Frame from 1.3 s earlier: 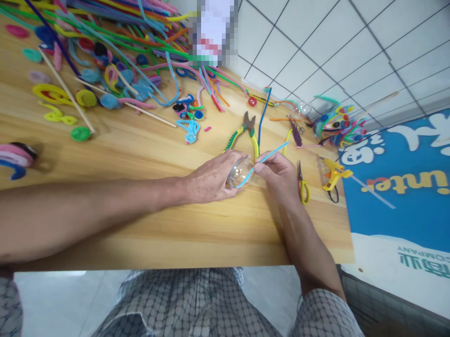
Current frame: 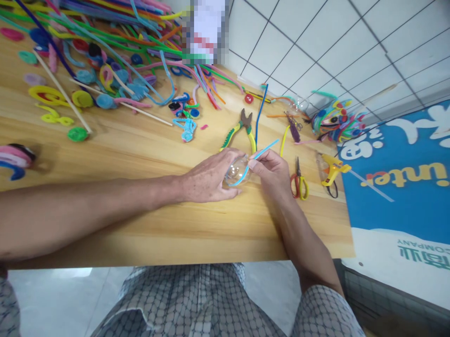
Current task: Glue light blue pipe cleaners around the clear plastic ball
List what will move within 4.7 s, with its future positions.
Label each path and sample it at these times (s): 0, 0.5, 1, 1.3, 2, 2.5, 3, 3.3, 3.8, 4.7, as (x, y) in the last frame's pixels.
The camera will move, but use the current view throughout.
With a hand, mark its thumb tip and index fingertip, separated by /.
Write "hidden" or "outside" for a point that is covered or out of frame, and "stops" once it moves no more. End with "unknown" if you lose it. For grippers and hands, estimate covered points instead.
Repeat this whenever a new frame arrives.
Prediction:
light blue pipe cleaner: (252, 162) (252, 162) (249, 166) (249, 168) (250, 164) (250, 162) (244, 162) (243, 162) (245, 167) (246, 174)
left hand: (238, 187)/(248, 160) (239, 184)/(247, 162) (236, 186)/(249, 162) (238, 188)/(256, 162) (240, 187)/(257, 163) (242, 182)/(252, 153) (242, 175)/(246, 154) (241, 175)/(245, 154) (240, 179)/(242, 155) (237, 186)/(251, 161)
right hand: (244, 162)/(250, 160) (242, 164)/(249, 163) (240, 169)/(252, 160) (245, 167)/(246, 152) (240, 169)/(246, 154) (239, 169)/(245, 152) (236, 178)/(243, 153) (233, 182)/(242, 152) (258, 162)/(258, 153) (249, 162)/(249, 156)

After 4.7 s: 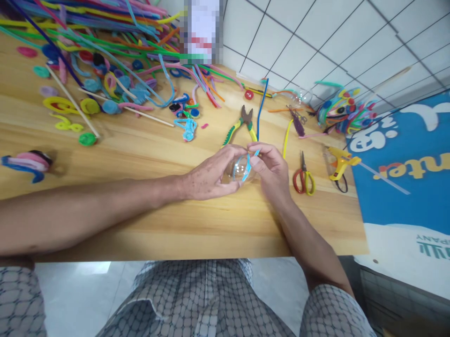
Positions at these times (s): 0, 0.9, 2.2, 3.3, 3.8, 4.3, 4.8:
clear plastic ball: (241, 168) (242, 168) (239, 169) (247, 183) (246, 184) (243, 169) (241, 165)
light blue pipe cleaner: (247, 170) (247, 171) (243, 174) (259, 189) (258, 190) (247, 165) (243, 163)
left hand: (238, 183)/(251, 157) (238, 184)/(253, 160) (242, 176)/(246, 165) (245, 206)/(268, 172) (245, 206)/(263, 180) (246, 177)/(248, 148) (241, 182)/(252, 151)
right hand: (249, 158)/(249, 152) (246, 160)/(245, 150) (242, 165)/(244, 151) (248, 163)/(238, 163) (242, 163)/(235, 164) (246, 164)/(247, 153) (238, 173)/(246, 151)

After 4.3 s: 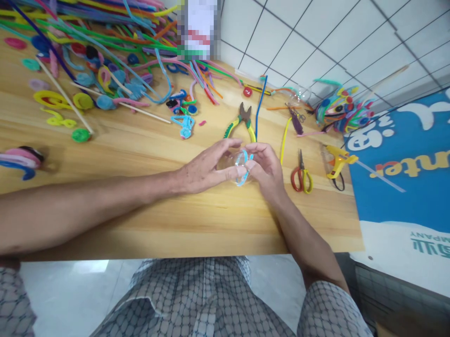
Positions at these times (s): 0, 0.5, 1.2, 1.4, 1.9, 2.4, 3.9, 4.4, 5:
clear plastic ball: (241, 167) (239, 163) (236, 163) stops
left hand: (244, 175)/(246, 146) (238, 179)/(251, 149) (238, 179)/(250, 149) (239, 180)/(249, 150) (240, 180)/(250, 153) (240, 180)/(252, 154) (240, 178)/(247, 149) stops
right hand: (244, 162)/(245, 150) (236, 170)/(244, 148) (238, 169)/(240, 143) (241, 165)/(241, 143) (240, 164)/(243, 146) (241, 162)/(244, 147) (239, 168)/(241, 145) stops

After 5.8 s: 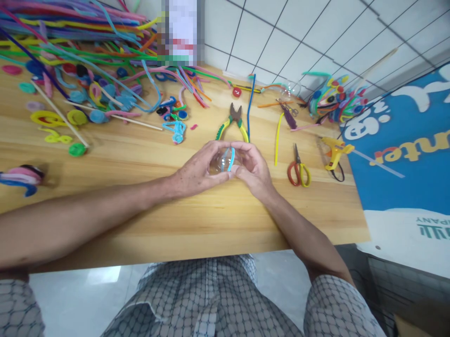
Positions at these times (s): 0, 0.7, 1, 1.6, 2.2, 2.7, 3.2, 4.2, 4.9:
red and yellow scissors: (298, 168) (299, 166) (298, 166) (282, 161) (266, 180) (262, 185) (263, 188) (262, 191) (302, 158)
right hand: (228, 167)/(230, 147) (299, 175)/(303, 170) (298, 175)/(299, 164) (274, 175)/(270, 158) (264, 186)/(255, 173) (263, 188)/(252, 179) (257, 194)/(248, 184) (260, 199)/(246, 196) (298, 161)/(295, 156)

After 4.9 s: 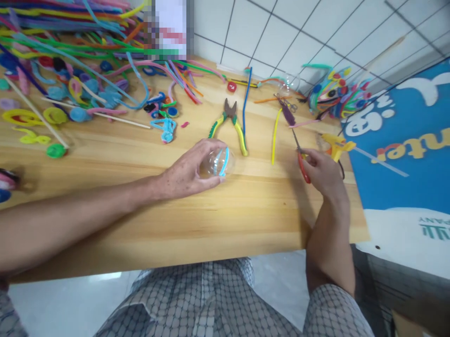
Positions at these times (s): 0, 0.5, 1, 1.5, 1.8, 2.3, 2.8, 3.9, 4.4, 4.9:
light blue pipe cleaner: (225, 163) (227, 163) (227, 161) (227, 160) (227, 162) (226, 160) (225, 160) (228, 159) (225, 153) (226, 155)
yellow hot glue gun: (337, 147) (337, 147) (337, 147) (337, 147) (337, 147) (337, 147) (337, 147) (348, 135) (284, 139) (276, 143)
left hand: (222, 178)/(230, 149) (223, 177)/(229, 150) (225, 176)/(228, 151) (227, 179)/(229, 149) (222, 171)/(230, 146) (225, 178)/(229, 146) (225, 177)/(230, 146) (225, 176)/(230, 147) (226, 173)/(224, 140) (225, 174)/(226, 142)
right hand: (297, 159)/(294, 154) (295, 160)/(293, 159) (231, 170)/(234, 162) (227, 166)/(233, 156) (227, 165)/(233, 155) (226, 165)/(233, 155) (228, 166)/(234, 154) (331, 136)/(327, 139) (265, 149)/(272, 147) (262, 152)/(269, 156)

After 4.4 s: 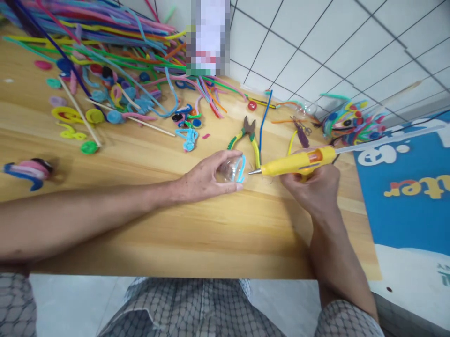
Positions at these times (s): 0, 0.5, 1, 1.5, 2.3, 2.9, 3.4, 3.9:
yellow hot glue gun: (301, 163) (292, 165) stops
right hand: (281, 170)/(288, 169) (277, 172)/(284, 177) (276, 173)/(284, 178) (276, 174)/(284, 179) (278, 175)/(282, 178) (279, 175)/(284, 179) stops

